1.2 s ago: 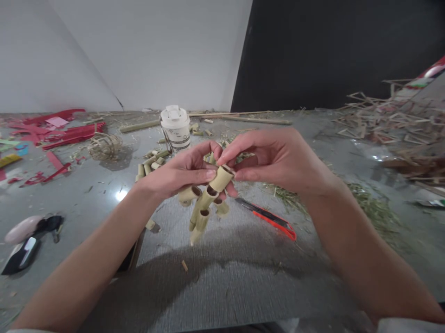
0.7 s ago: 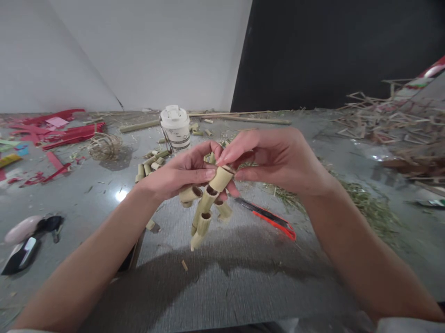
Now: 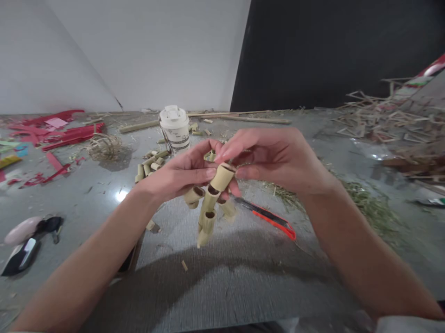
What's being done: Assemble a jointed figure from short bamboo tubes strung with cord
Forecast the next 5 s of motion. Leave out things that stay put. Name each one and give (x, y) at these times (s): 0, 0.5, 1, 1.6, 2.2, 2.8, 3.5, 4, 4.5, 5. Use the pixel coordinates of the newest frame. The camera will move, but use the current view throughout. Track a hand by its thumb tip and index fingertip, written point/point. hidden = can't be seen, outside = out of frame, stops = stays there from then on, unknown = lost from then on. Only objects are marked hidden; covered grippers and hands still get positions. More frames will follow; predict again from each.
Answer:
jointed bamboo tube figure: (211, 195) (207, 197) (205, 218) (202, 212) (203, 207) stops
left hand: (222, 170)/(222, 161) (199, 163)/(197, 161) (194, 196)/(189, 184) (200, 234)/(202, 227) (190, 250)/(184, 255) (184, 240)/(188, 220) (180, 230)/(191, 221) (183, 217)/(189, 207) (198, 200)/(194, 199) (205, 202)/(200, 187)
right hand: (234, 178)/(226, 162) (205, 206)/(198, 189) (211, 215)/(213, 207) (213, 221)/(219, 216) (217, 224)/(222, 220) (221, 204)/(226, 212) (220, 240)/(230, 239) (220, 207)/(222, 211) (219, 206)/(222, 207) (198, 194)/(200, 183)

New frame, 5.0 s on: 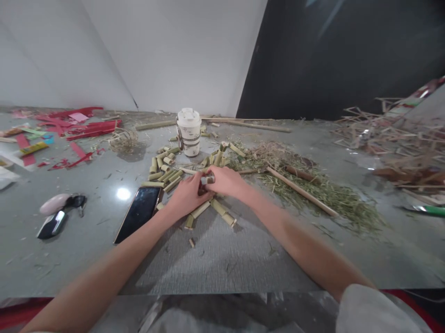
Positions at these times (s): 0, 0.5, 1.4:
right hand: (205, 186)/(206, 177) (205, 184)/(208, 173) (208, 176)/(210, 174)

